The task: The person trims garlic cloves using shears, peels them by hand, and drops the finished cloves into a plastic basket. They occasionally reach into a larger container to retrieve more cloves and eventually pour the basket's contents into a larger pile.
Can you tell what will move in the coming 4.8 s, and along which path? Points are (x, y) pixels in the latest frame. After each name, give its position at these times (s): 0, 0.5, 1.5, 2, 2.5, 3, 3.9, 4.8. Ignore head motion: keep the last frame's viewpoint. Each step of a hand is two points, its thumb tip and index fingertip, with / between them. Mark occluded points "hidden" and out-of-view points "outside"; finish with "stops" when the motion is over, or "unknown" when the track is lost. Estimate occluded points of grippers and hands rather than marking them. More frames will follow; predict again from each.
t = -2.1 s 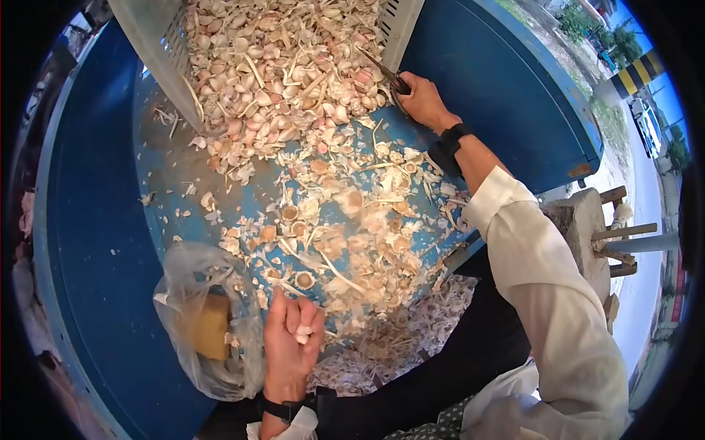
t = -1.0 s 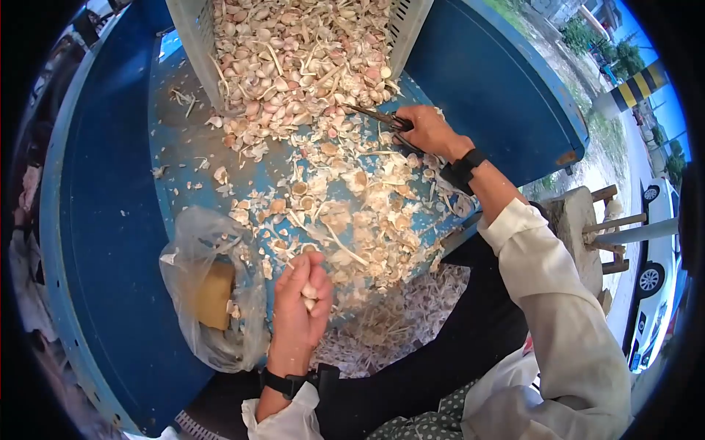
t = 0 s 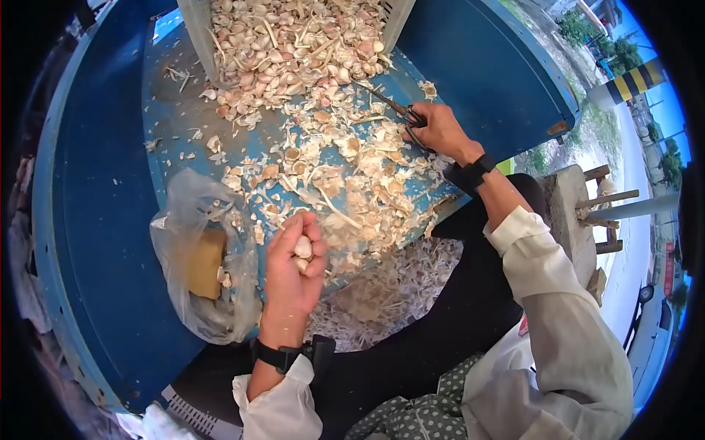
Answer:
black-handled metal shears: (401, 110) (337, 154) (313, 137) (307, 113) (308, 93) (279, 107) (313, 88) (307, 204)
handful of pale garlic cloves: (302, 252) (327, 250) (299, 233) (293, 235) (289, 235) (283, 230) (300, 229) (278, 227)
left hand: (295, 218)/(309, 215) (318, 216)/(338, 208) (280, 205)/(300, 196) (271, 210)/(292, 196) (266, 212)/(284, 198) (262, 212)/(278, 196) (276, 208)/(295, 210) (256, 206)/(268, 203)
right hand: (409, 129)/(420, 122) (348, 181)/(362, 168) (319, 173)/(338, 159) (314, 141)/(325, 132) (325, 109)/(336, 104) (298, 121)/(305, 110) (323, 108)/(333, 98) (336, 222)/(350, 194)

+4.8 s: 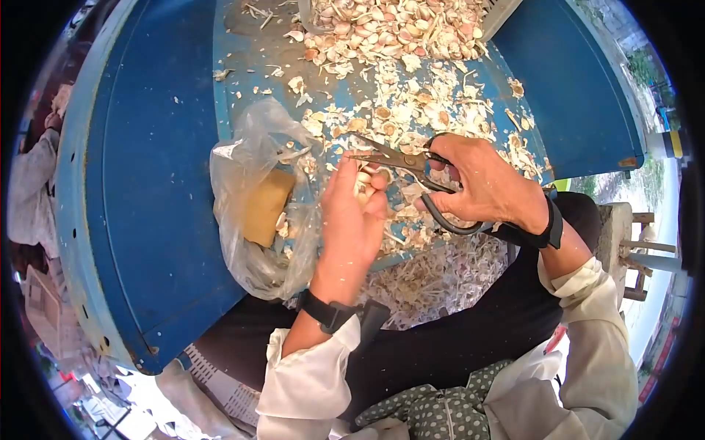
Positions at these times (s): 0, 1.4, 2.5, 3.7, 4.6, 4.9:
black-handled metal shears: (413, 165) (516, 117) (398, 70) (510, 115) stops
heap of garlic skins and stems: (413, 130) (413, 130) (413, 130) (401, 171) (436, 221) (435, 238)
left hand: (346, 155)/(358, 155) (225, 395)/(214, 392) (366, 134)/(390, 142) (247, 141)/(275, 158) (264, 153)/(294, 164) (274, 150)/(301, 160)
right hand: (429, 192)/(448, 168) (505, 149)/(508, 145) (412, 83)/(425, 79) (431, 176)/(416, 142) (448, 195)/(431, 172) (389, 197)/(386, 193)

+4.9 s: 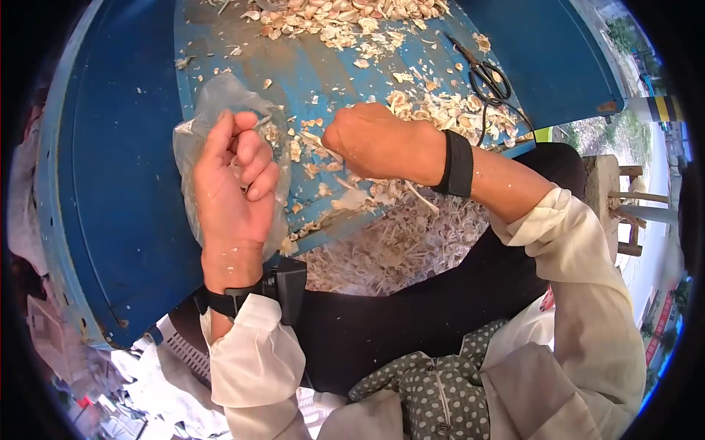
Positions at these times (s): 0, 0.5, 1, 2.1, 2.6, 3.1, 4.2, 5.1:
handful of pale garlic cloves: hidden hidden hidden hidden hidden hidden (299, 187) (281, 171)
heap of garlic skins and stems: (391, 187) (391, 187) (400, 169) (388, 168) (405, 157) hidden hidden hidden
pile of unpeeled garlic cloves: (347, 15) (347, 15) (347, 15) (347, 15) (347, 15) (347, 15) (355, 5) (360, 41)
left hand: (223, 113)/(249, 118) (333, 115)/(355, 137) (313, 120)/(327, 105) (240, 101)/(263, 83) (297, 139)/(318, 134) unknown
right hand: (352, 152)/(348, 149) (360, 133)/(352, 126) (434, 238)/(420, 192) (339, 115)/(341, 77) outside unknown

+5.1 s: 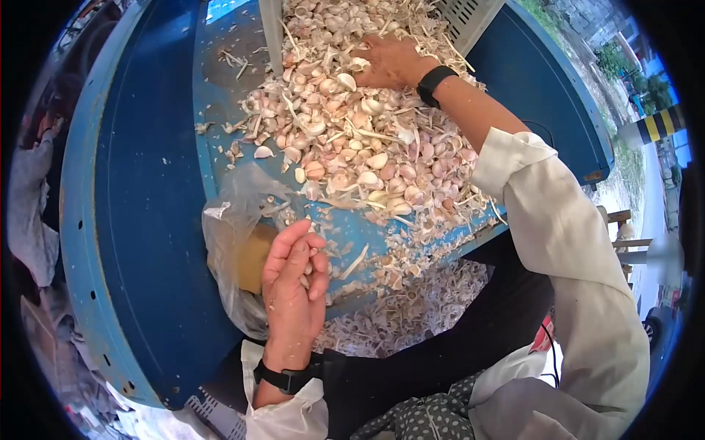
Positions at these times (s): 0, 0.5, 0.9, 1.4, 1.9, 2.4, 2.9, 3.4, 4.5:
black-handled metal shears: (487, 161) (487, 161) (487, 161) (487, 161) (487, 161) (488, 168) (488, 175) (507, 137) (430, 201)
handful of pale garlic cloves: (307, 268) (310, 289) (324, 286) (341, 283) (357, 280) (356, 252) (386, 252) (381, 253) (363, 271)
pile of unpeeled garlic cloves: (369, 121) (376, 134) stops
left hand: (301, 242)/(309, 228) (304, 258)/(317, 245) (371, 248)/(389, 243) (390, 262)/(385, 267) (365, 261)/(379, 250) (379, 255)/(378, 249) (392, 249)/(394, 242) (384, 251)/(390, 246) (371, 253)/(377, 252)
right hand: (355, 81)/(361, 48) (405, 182)/(393, 173) (378, 245)/(380, 233) (389, 252)/(385, 245) (424, 237)/(415, 227) (468, 190)/(466, 178) (499, 181)/(500, 171) (532, 139)/(530, 131) (422, 248)/(441, 232)

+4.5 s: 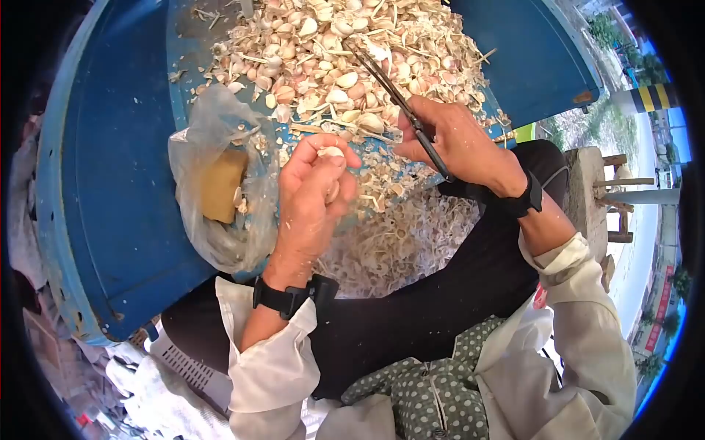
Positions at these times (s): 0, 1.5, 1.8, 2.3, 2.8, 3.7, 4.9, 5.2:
black-handled metal shears: (405, 108) (424, 118) (374, 150) (320, 66) (368, 83) (247, 97) (324, 93) (379, 128)
handful of pale garlic cloves: (332, 170) (350, 168) (345, 192) (324, 183) (315, 174) (296, 180) (304, 172) (311, 179)
left hand: (338, 147)/(346, 149) (371, 170)/(367, 150) (333, 159)/(349, 156) (304, 145)/(325, 142) (313, 133)/(327, 125) (269, 150)/(288, 149) (302, 137)/(305, 130) (333, 153)/(329, 142)
right hand: (400, 151)/(420, 135) (403, 175)/(420, 166) (350, 183)/(368, 165) (343, 80)/(350, 70) (366, 138)/(388, 123) (274, 93)/(277, 82) (331, 131)/(356, 111) (404, 153)/(423, 114)

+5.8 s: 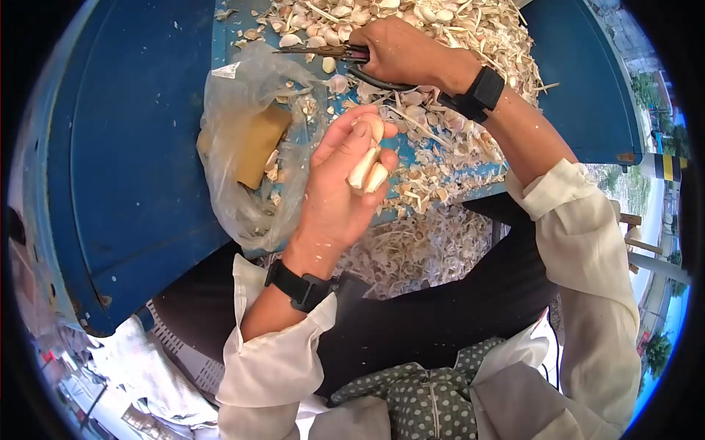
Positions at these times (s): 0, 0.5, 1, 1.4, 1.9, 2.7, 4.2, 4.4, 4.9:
black-handled metal shears: (344, 52) (376, 17) (353, 76) (336, 133) (228, 337) (201, 439) (440, 209) (435, 222) (416, 226)
handful of pale garlic cloves: (370, 166) (354, 152) (372, 152) (376, 216) hidden hidden hidden hidden hidden
small single garlic clove: hidden hidden hidden hidden hidden hidden (377, 228) (353, 221) (360, 215)
left hand: (366, 127)/(375, 106) (341, 116)/(357, 109) (344, 105)/(365, 106) (333, 169)/(366, 165) (287, 313)/(285, 288) (239, 393)/(233, 384) (367, 231)/(373, 206) (340, 228)/(343, 202) (353, 222)/(349, 200)
right hand: (365, 58)/(366, 47) (360, 50)/(369, 36) (365, 106)/(380, 91) (360, 172)/(382, 155) (270, 333)/(272, 309) (235, 412)/(226, 410) (441, 246)/(465, 216) (433, 260)/(458, 227) (420, 263)/(446, 227)

